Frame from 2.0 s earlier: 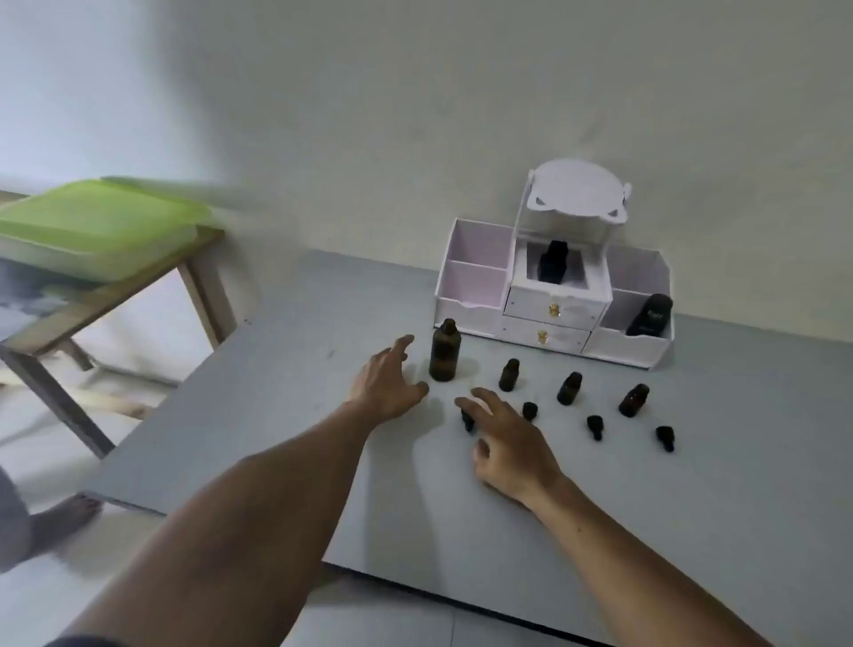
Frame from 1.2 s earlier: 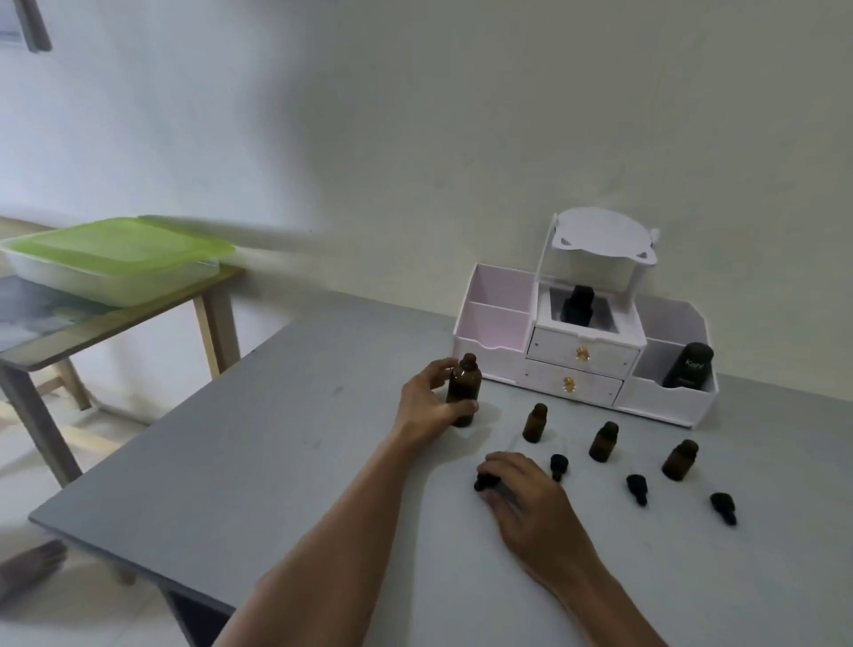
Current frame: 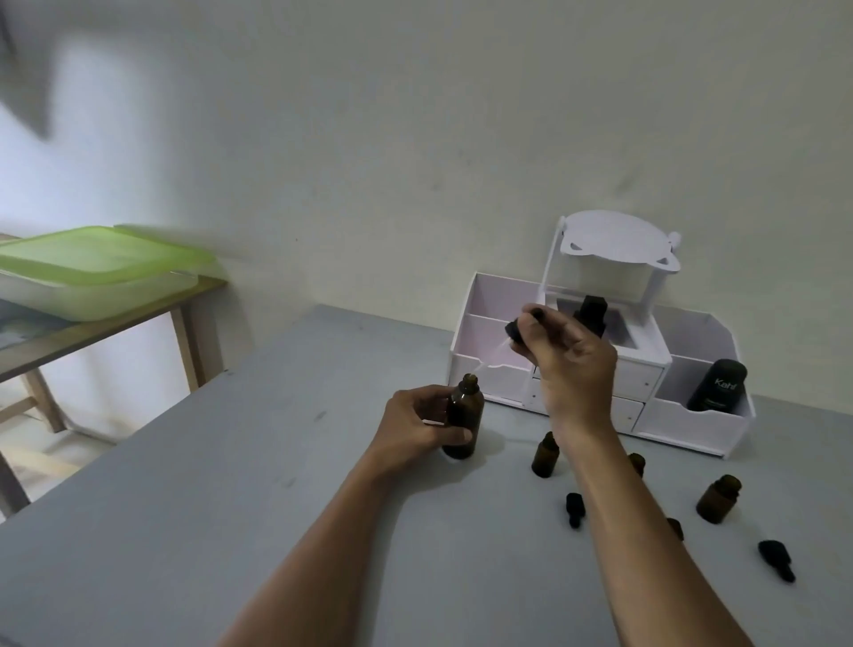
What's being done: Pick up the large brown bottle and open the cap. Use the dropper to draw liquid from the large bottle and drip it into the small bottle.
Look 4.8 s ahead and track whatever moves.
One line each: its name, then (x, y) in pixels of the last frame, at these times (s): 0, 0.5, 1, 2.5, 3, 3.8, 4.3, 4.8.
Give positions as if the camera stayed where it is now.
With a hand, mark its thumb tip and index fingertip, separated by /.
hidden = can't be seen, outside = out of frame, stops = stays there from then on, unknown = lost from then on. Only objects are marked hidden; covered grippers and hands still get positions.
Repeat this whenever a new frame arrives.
long glass dropper with black cap: (514, 332) (473, 366) (468, 384) (606, 360) (589, 376) (578, 386) (589, 320) (527, 330)
left hand: (463, 436)/(465, 399) (462, 435)/(466, 399) (463, 435)/(463, 401) (569, 465)/(537, 410) (553, 463)/(544, 427) (553, 462)/(539, 419) (479, 400)/(466, 372) (461, 436)/(465, 395)
right hand: (526, 320)/(528, 308) (473, 350)/(473, 342) (469, 364)/(470, 362) (611, 346)/(613, 332) (591, 359)/(592, 349) (578, 369)/(578, 364) (599, 301)/(603, 291) (536, 312)/(536, 308)

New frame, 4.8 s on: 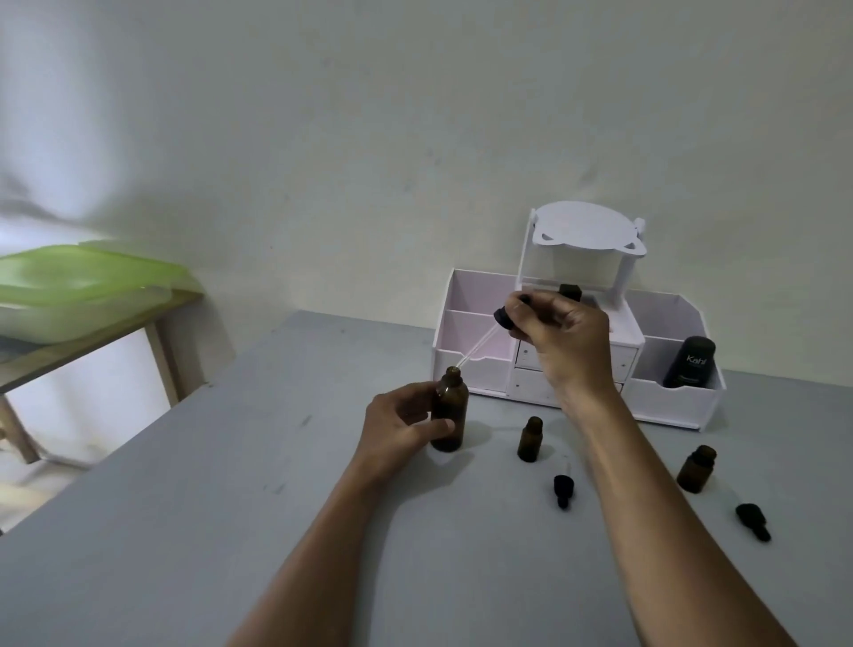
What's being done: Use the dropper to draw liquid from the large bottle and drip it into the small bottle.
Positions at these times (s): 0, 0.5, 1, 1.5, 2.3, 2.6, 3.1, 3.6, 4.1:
long glass dropper with black cap: (504, 319) (453, 366) (452, 376) (450, 375) (576, 296) (585, 328) (563, 355) (552, 361) (550, 360)
left hand: (448, 429)/(448, 388) (451, 423)/(444, 389) (451, 419)/(444, 386) (449, 421)/(443, 387) (542, 425)/(536, 388) (550, 436)/(519, 389) (543, 447)/(527, 413) (537, 445)/(528, 416) (537, 444)/(525, 412)
right hand: (511, 301)/(511, 297) (450, 348)/(449, 342) (448, 352)/(451, 359) (447, 349)/(448, 350) (586, 271)/(582, 267) (585, 305)/(588, 300) (561, 335)/(561, 329) (551, 337)/(551, 340) (546, 335)/(547, 332)

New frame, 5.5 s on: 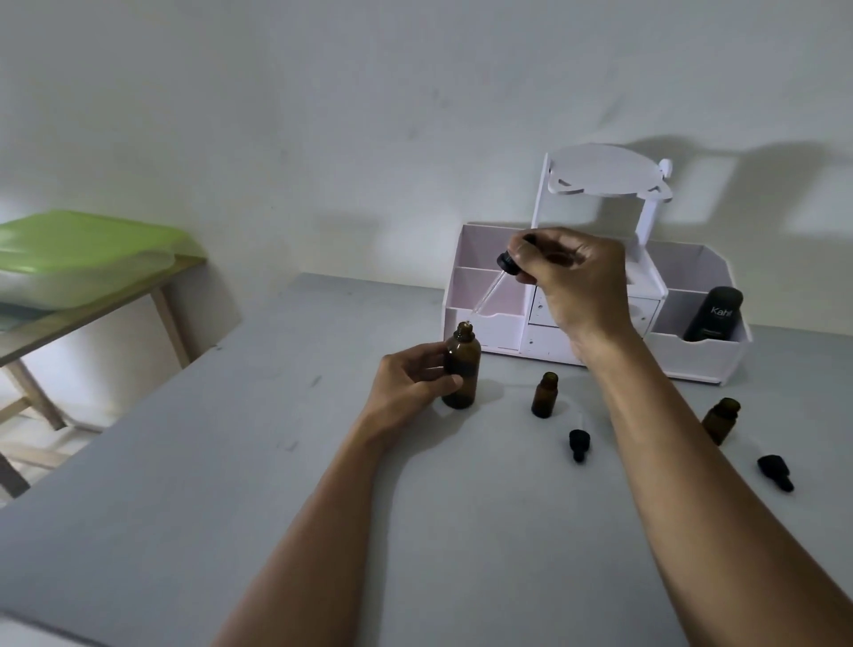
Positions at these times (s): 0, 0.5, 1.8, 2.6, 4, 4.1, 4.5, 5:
long glass dropper with black cap: (508, 264) (462, 332) (515, 227) (591, 299) (577, 302) (584, 290) (549, 259) (507, 273)
left hand: (454, 386)/(453, 347) (455, 384)/(453, 349) (447, 336)/(428, 318) (558, 402)/(533, 364) (551, 392)/(525, 356) (543, 386)/(522, 352) (453, 343)/(426, 311) (457, 385)/(455, 343)
right hand: (513, 240)/(515, 240) (453, 310)/(449, 303) (524, 202)/(525, 189) (587, 278)/(589, 271) (572, 279)/(573, 279) (580, 264)/(582, 262) (555, 243)/(563, 240) (514, 262)/(520, 243)

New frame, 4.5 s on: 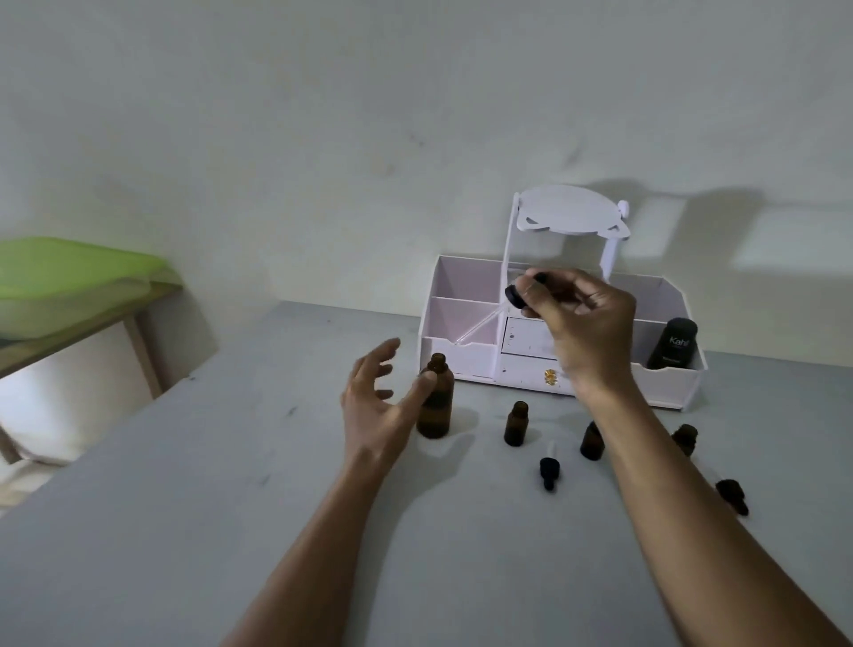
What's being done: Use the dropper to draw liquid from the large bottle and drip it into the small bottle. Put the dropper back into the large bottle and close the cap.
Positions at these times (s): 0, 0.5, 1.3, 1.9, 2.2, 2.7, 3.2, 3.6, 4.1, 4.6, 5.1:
long glass dropper with black cap: (516, 296) (478, 309) (439, 359) stops
short glass dropper with black cap: (549, 468) (549, 468) (549, 468) (543, 437) (553, 378) (522, 404) stops
left hand: (428, 375)/(402, 342) (432, 415)/(431, 373) (433, 378)/(426, 375) (514, 436)/(495, 390) (530, 436)/(506, 398) (519, 437)/(519, 411) stops
right hand: (521, 282)/(528, 278) (484, 298)/(489, 280) (534, 394)/(515, 366) (538, 452)/(529, 430) (555, 374)/(559, 360) (518, 397)/(520, 384) (516, 397)/(525, 366) (529, 399)/(524, 379) (523, 398)/(527, 383) (517, 402)/(526, 391) (527, 401)/(528, 376)

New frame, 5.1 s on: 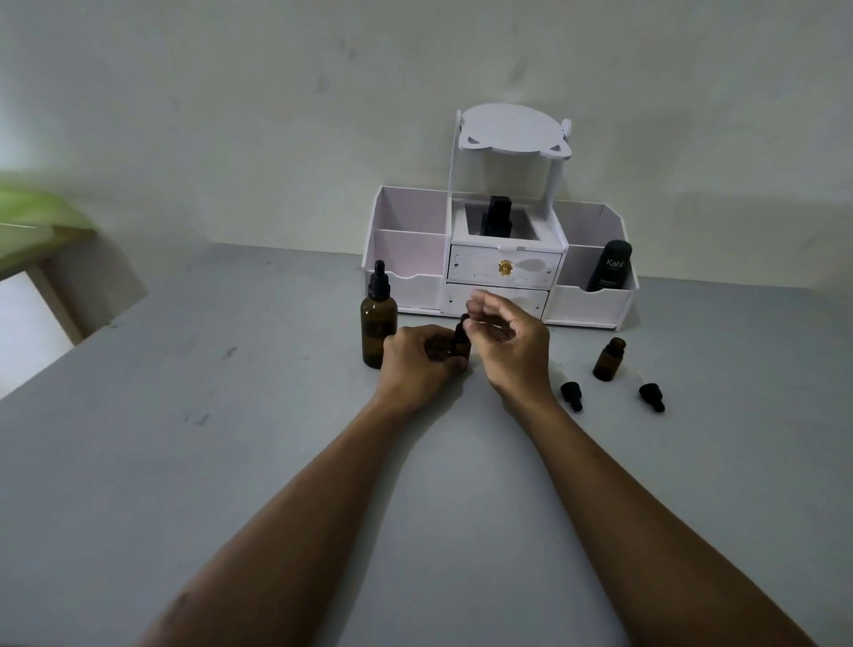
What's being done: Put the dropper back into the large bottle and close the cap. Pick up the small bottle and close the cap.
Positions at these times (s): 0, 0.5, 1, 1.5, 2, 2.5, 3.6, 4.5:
long glass dropper with black cap: (378, 287) (378, 287) (378, 287) (379, 285) (377, 289) (381, 265) (600, 271) (573, 287)
left hand: (461, 358)/(458, 335) (460, 360)/(456, 333) (382, 293)/(367, 288) (384, 336)/(375, 304) (384, 336)/(373, 305) (383, 338)/(372, 305) (553, 368)/(516, 323) (537, 358)/(530, 333)
right hand: (469, 324)/(470, 300) (468, 330)/(465, 312) (456, 289)/(458, 264) (364, 271)/(374, 258) (373, 265)/(378, 265) (375, 243)/(377, 250) (607, 246)/(614, 240) (576, 266)/(578, 267)

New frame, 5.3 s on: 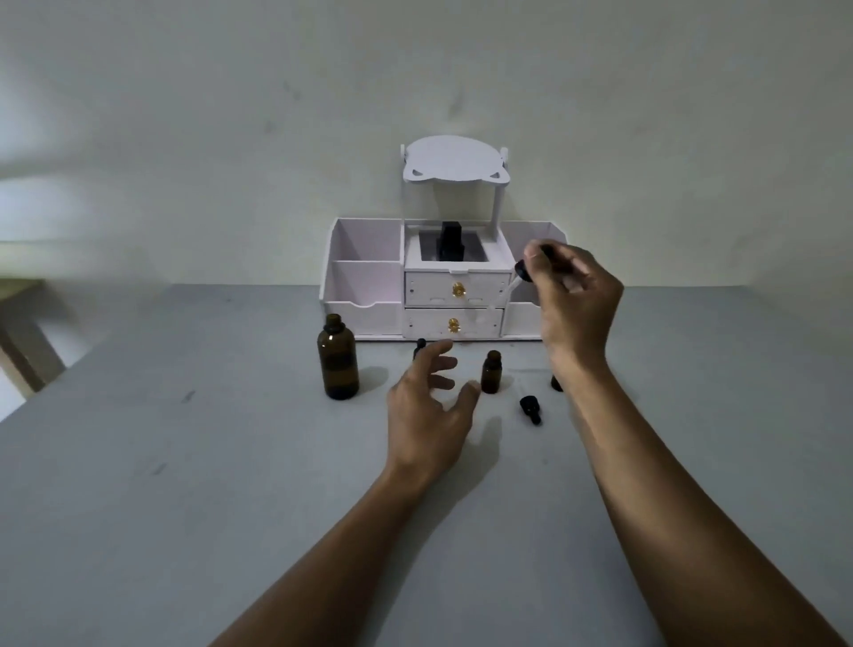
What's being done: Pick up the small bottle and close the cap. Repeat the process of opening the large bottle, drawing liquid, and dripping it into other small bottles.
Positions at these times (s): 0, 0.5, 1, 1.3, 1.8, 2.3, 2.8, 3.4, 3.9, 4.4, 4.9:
long glass dropper with black cap: (524, 271) (399, 250) (349, 264) (330, 313) (334, 324) (334, 286) (443, 183) (546, 287) (531, 300) (528, 305) (537, 297)
left hand: (475, 378)/(448, 335) (316, 358)/(272, 319) (345, 378)/(333, 339) (343, 376)/(336, 343) (344, 374)/(334, 343) (343, 376)/(334, 343) (312, 340)/(279, 311) (497, 394)/(469, 348) (501, 377)/(484, 347) (493, 379)/(491, 356) (504, 384)/(474, 339)
right hand: (530, 251)/(532, 247) (405, 231)/(404, 229) (345, 244)/(345, 244) (320, 295)/(321, 291) (324, 301)/(327, 304) (321, 266)/(325, 264) (441, 150)/(443, 148) (548, 263)/(548, 263) (530, 280)/(532, 278) (528, 285)/(533, 290) (539, 275)/(544, 273)

